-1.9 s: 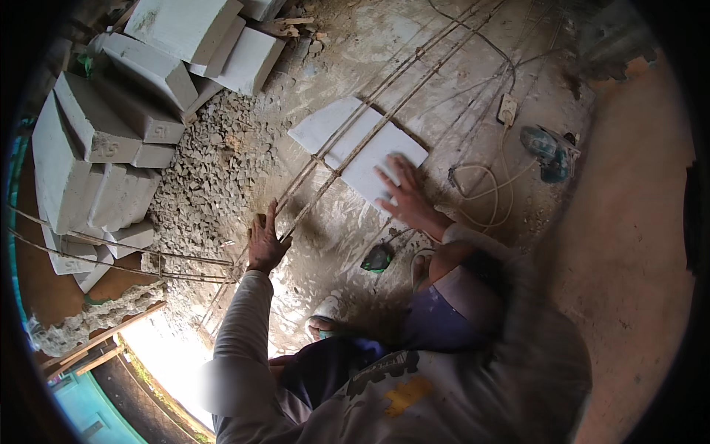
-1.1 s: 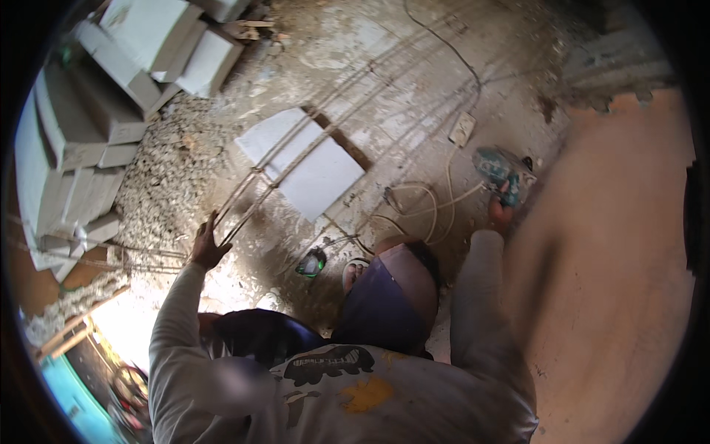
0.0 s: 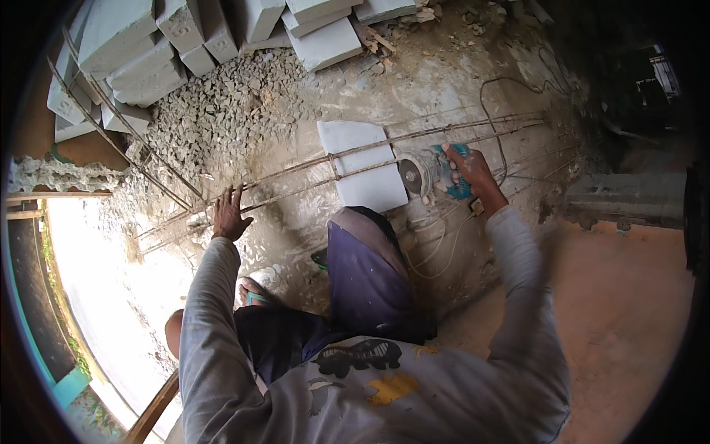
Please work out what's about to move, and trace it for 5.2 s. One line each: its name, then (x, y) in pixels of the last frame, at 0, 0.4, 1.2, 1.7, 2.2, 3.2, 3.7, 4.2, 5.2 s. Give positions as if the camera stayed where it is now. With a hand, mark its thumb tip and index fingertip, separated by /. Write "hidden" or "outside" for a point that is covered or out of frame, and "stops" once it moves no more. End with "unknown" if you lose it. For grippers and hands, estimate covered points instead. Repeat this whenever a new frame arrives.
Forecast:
teal angle grinder: (437, 173) (426, 146) (422, 142) stops
right hand: (444, 144)/(450, 160) (434, 127)/(439, 134) (434, 134)/(438, 134) (425, 133)/(433, 135) (429, 132)/(439, 132) (431, 127)/(445, 128) stops

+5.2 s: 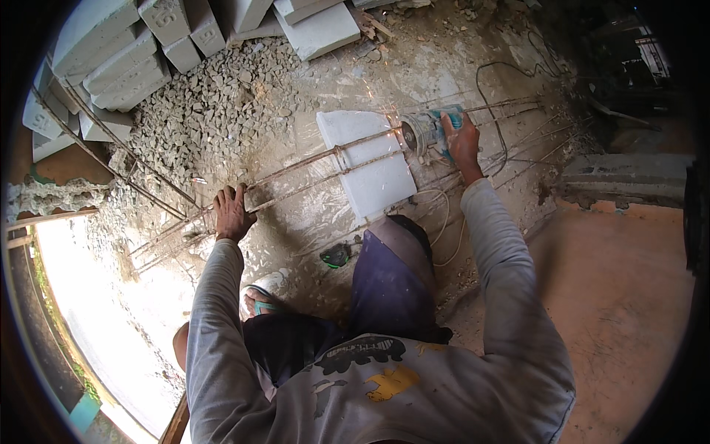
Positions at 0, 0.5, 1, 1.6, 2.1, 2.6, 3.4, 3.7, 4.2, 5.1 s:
right hand: (443, 113)/(455, 116) (442, 115)/(455, 119) (443, 114)/(455, 116) (443, 115)/(454, 114) (442, 115)/(455, 115) (443, 112)/(453, 116) (441, 113)/(453, 114) (440, 113)/(453, 114) (440, 113)/(452, 113) (456, 105)/(460, 110)

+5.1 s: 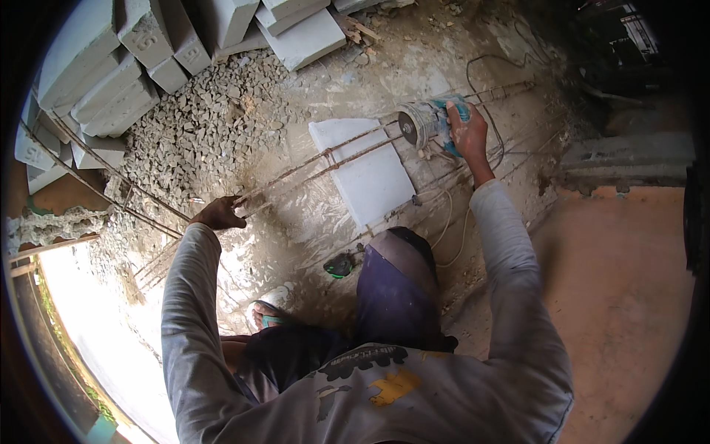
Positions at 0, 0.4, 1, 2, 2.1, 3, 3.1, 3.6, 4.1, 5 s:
right hand: (449, 103)/(453, 108) (439, 98)/(447, 103) (435, 97)/(445, 99) (439, 101)/(447, 104) stops

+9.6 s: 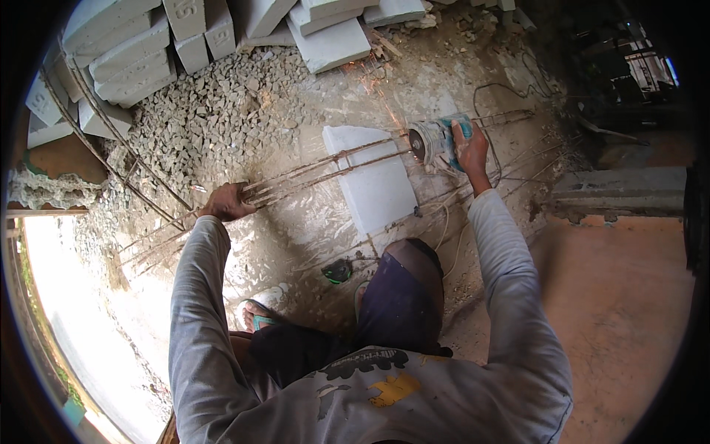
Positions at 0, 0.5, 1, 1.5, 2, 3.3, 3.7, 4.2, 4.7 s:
teal angle grinder: (439, 142) (441, 145) (441, 144) (466, 154) (438, 142) (429, 134) stops
right hand: (453, 123)/(461, 124) (455, 128)/(462, 130) (456, 127)/(462, 130) (490, 136)/(487, 144) (453, 124)/(457, 132) (444, 118)/(452, 121) stops

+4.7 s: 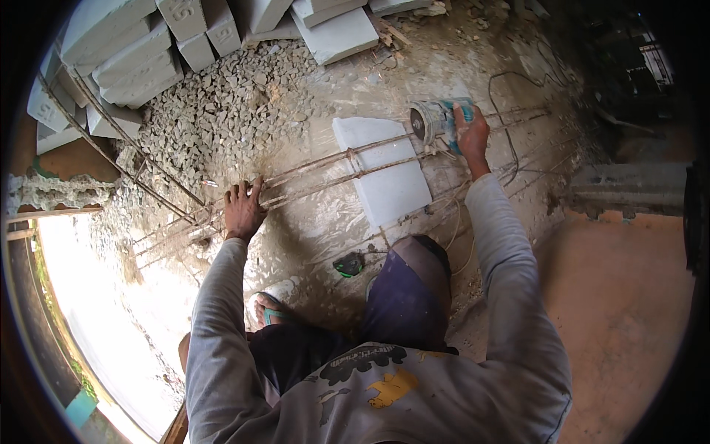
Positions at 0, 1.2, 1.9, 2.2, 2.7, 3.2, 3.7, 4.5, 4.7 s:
teal angle grinder: (442, 124) (442, 124) (440, 121) (439, 123) (440, 121) (440, 122) (442, 124) (445, 141) (445, 139)
right hand: (455, 105)/(464, 106) (457, 105)/(464, 109) (453, 99)/(462, 103) (452, 102)/(460, 105) (453, 101)/(461, 105) (453, 102)/(460, 105) (455, 104)/(464, 106) (457, 119)/(466, 121) (456, 119)/(466, 120)

